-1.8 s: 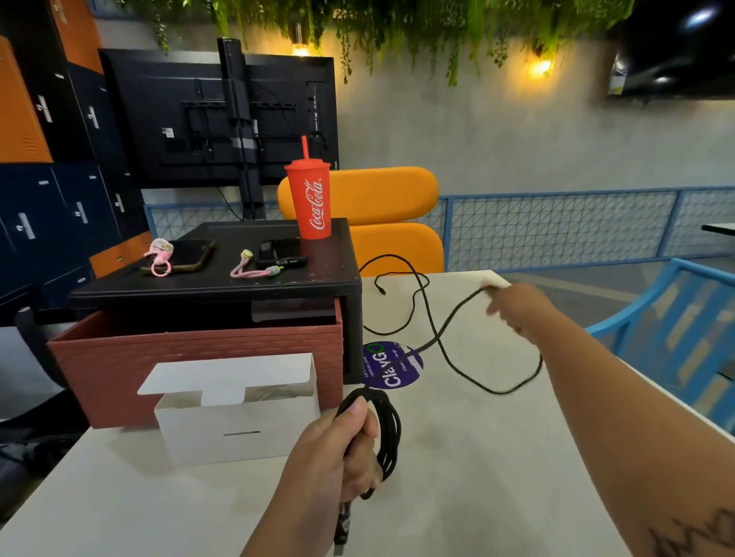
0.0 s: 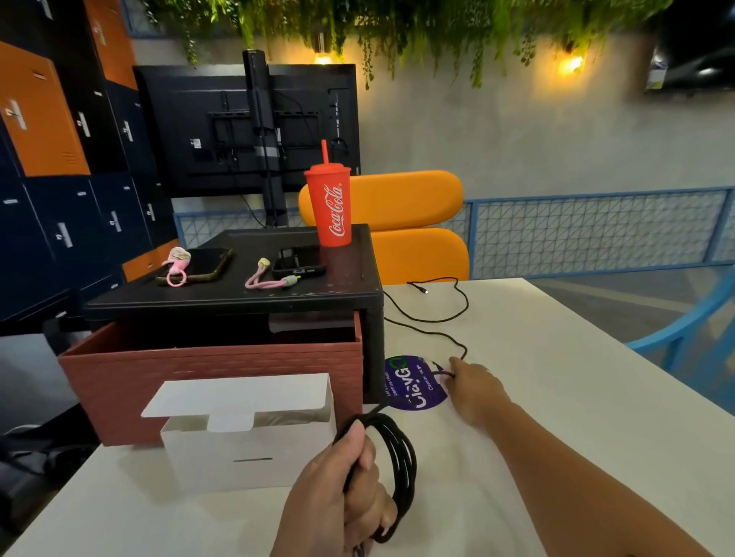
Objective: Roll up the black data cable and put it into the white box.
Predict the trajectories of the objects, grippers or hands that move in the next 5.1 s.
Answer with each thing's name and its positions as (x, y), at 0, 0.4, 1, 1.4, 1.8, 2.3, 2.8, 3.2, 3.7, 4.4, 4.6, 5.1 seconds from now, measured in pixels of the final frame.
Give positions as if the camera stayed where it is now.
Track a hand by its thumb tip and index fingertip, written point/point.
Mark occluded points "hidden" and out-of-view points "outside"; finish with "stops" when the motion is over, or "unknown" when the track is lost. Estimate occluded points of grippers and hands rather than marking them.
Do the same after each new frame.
black data cable: (388, 469) (387, 491) (384, 468) (404, 498) (372, 474) (343, 441) (378, 478) (430, 533) (407, 498) (396, 499) (402, 500) (379, 449)
right hand: (445, 371)/(451, 379) (442, 346)/(447, 344) (471, 366)/(483, 331) (412, 422)/(404, 386) (397, 455)/(363, 468) (347, 521)/(360, 527) (399, 537)/(434, 550) (410, 465)/(422, 472) (408, 428)/(389, 411) (453, 408)/(476, 439) (466, 399)/(500, 438) (393, 555)/(398, 532)

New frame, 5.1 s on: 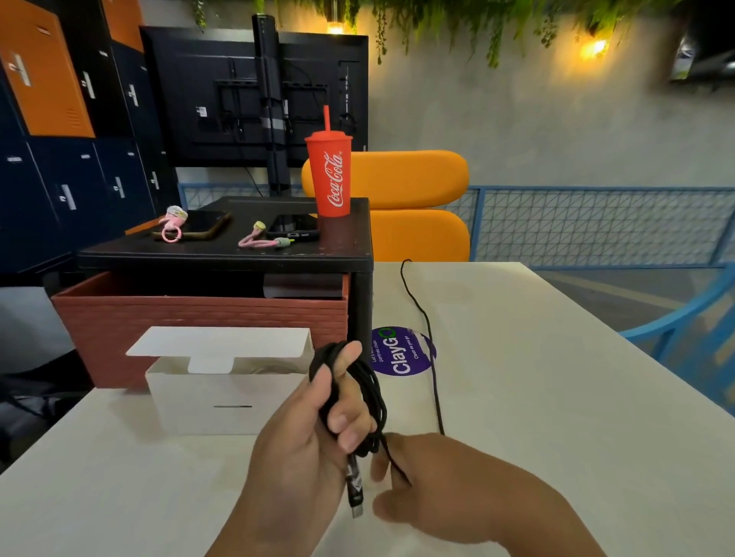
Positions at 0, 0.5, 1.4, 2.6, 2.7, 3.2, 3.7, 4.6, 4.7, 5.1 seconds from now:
black data cable: (354, 396) (346, 396) (382, 439) (334, 384) (325, 378) (382, 415) (395, 458) (325, 385) (327, 383) (333, 380)
left hand: (325, 373)/(366, 345) (357, 381)/(372, 402) (345, 368)/(371, 441) (336, 363)/(343, 381) (344, 361)/(350, 378) (370, 378)/(402, 436) (380, 379)/(385, 438) (269, 344)/(329, 336) (278, 347)/(334, 332) (345, 377)/(355, 398)
right hand: (361, 493)/(368, 474) (365, 493)/(356, 500) (398, 372)/(384, 414) (375, 468)/(403, 498) (370, 468)/(401, 496) (355, 459)/(376, 469) (407, 375)/(385, 423) (387, 407)/(401, 437) (371, 426)/(391, 455) (354, 481)/(350, 491)

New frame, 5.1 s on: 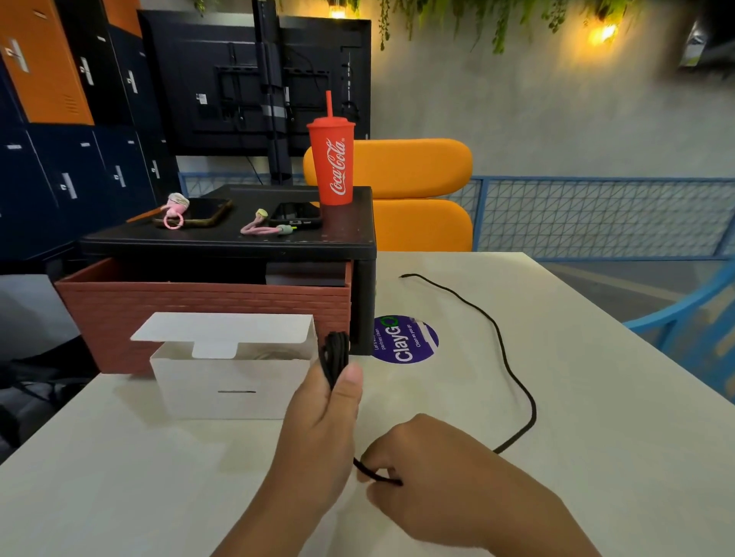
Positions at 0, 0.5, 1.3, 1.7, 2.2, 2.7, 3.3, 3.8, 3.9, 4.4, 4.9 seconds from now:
black data cable: (336, 365) (394, 421) (368, 408) (355, 398) (351, 378) (348, 378) (394, 437) (362, 394) (354, 388) (326, 369) (339, 373)
left hand: (349, 362)/(359, 383) (384, 370)/(390, 456) (347, 337)/(336, 411) (300, 330)/(322, 398) (359, 361)/(379, 348) (374, 381)/(381, 392) (399, 396)/(409, 466) (333, 344)/(380, 367) (315, 335)/(370, 356) (304, 340)/(336, 321) (367, 380)/(370, 393)
right hand: (358, 464)/(354, 473) (365, 415)/(401, 401) (408, 361)/(434, 401) (403, 358)/(407, 410) (362, 435)/(392, 463) (356, 456)/(373, 466) (393, 393)/(404, 377) (448, 335)/(440, 361) (441, 341)/(433, 365) (368, 418)/(390, 456) (340, 442)/(346, 435)

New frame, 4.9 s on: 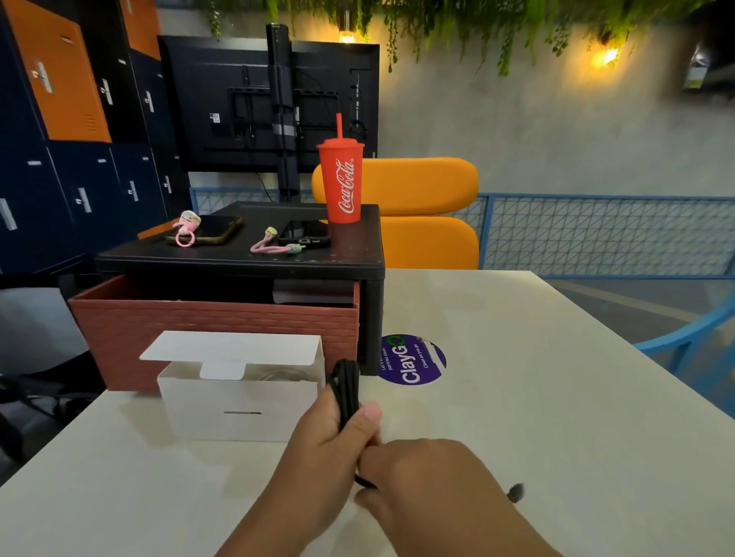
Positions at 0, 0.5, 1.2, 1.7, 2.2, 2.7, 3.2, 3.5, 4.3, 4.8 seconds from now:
black data cable: (347, 396) (406, 490) (412, 439) (396, 439) (379, 430) (382, 451) (384, 447) (388, 450) (354, 431) (359, 430)
left hand: (375, 405)/(378, 418) (360, 419)/(406, 508) (411, 412)/(415, 401) (378, 383)/(389, 380) (341, 372)/(366, 377) (359, 381)/(382, 391) (331, 359)/(372, 375) (336, 359)/(377, 361) (318, 365)/(353, 368) (359, 369)/(363, 375)
right hand: (347, 469)/(353, 462) (361, 467)/(372, 394) (436, 365)/(428, 407) (437, 365)/(401, 388) (419, 364)/(401, 416) (431, 373)/(426, 402) (398, 420)/(377, 407) (366, 464)/(366, 462) (354, 465)/(360, 419) (417, 385)/(413, 380)

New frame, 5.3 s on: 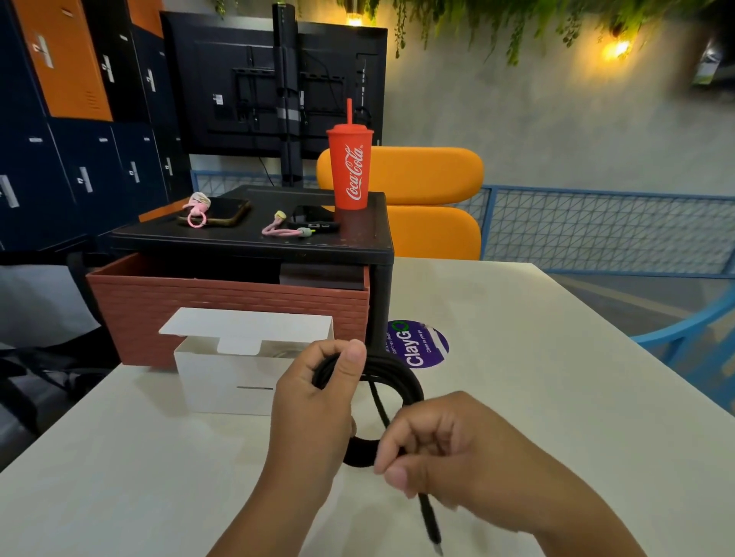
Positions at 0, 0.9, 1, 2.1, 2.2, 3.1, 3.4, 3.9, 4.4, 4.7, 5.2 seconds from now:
black data cable: (374, 404) (372, 389) (367, 388) (420, 447) (420, 448) (427, 457) (428, 452) (428, 456) (460, 479) stops
white cardboard box: (248, 363) (248, 363) (248, 363) (248, 363) (248, 363) (248, 363) (248, 363) (248, 363) (248, 363) (198, 370) (244, 363)
left hand: (357, 342)/(363, 355) (340, 340)/(354, 360) (335, 339)/(349, 365) (385, 391)/(391, 392) (390, 395)/(394, 394) (420, 422)/(392, 380) (404, 399)/(394, 371) (416, 412)/(398, 380) (343, 358)/(351, 354) (223, 353)/(235, 372) (309, 364)/(319, 356)
right hand: (373, 471)/(381, 481) (411, 372)/(391, 365) (400, 380)/(387, 366) (422, 422)/(415, 427) (422, 420)/(415, 425) (426, 402)/(420, 397) (429, 390)/(420, 390) (418, 400)/(410, 390) (414, 392)/(412, 370) (406, 389)/(407, 361) (387, 394)/(391, 358)

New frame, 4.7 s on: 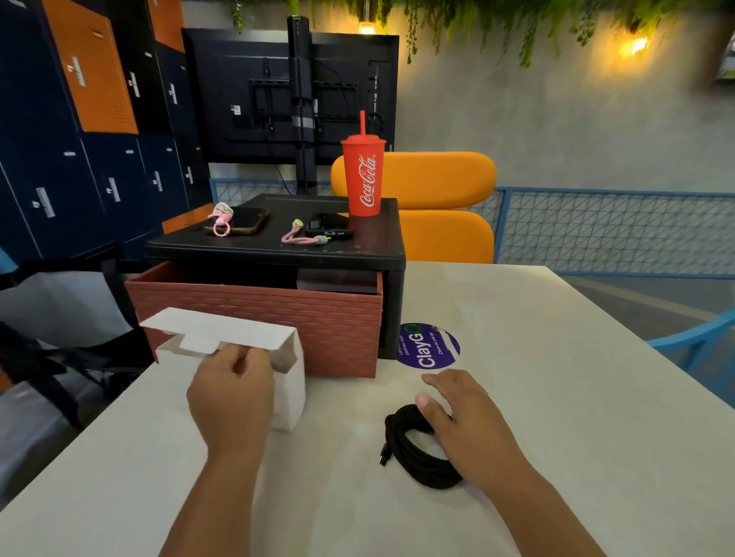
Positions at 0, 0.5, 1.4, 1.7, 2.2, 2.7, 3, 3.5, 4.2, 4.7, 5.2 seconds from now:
black data cable: (423, 446) (423, 446) (423, 446) (423, 446) (423, 446) (423, 446) (423, 446) (423, 446) (456, 427) (468, 389) (428, 411)
white cardboard box: (227, 368) (268, 362) (405, 355) (388, 365) (403, 361) (414, 364) (414, 365) (393, 363) (394, 365) (411, 372) (473, 393)
left hand: (249, 353)/(260, 370) (327, 364)/(336, 356) (360, 354)/(350, 322) (347, 382)/(339, 338) (348, 385)/(365, 306) (365, 389)/(384, 315) (363, 396)/(377, 321) (343, 396)/(344, 324) (353, 399)/(345, 329) (374, 408)/(372, 332) (418, 423)/(425, 349)
right hand: (417, 387)/(418, 362) (399, 392)/(403, 358) (442, 391)/(454, 340) (437, 399)/(440, 348) (449, 375)/(450, 385) (392, 401)/(397, 370) (395, 400)/(396, 364) (471, 405)/(464, 392) (471, 404)/(465, 403) (479, 370)/(464, 367) (409, 396)/(421, 413)

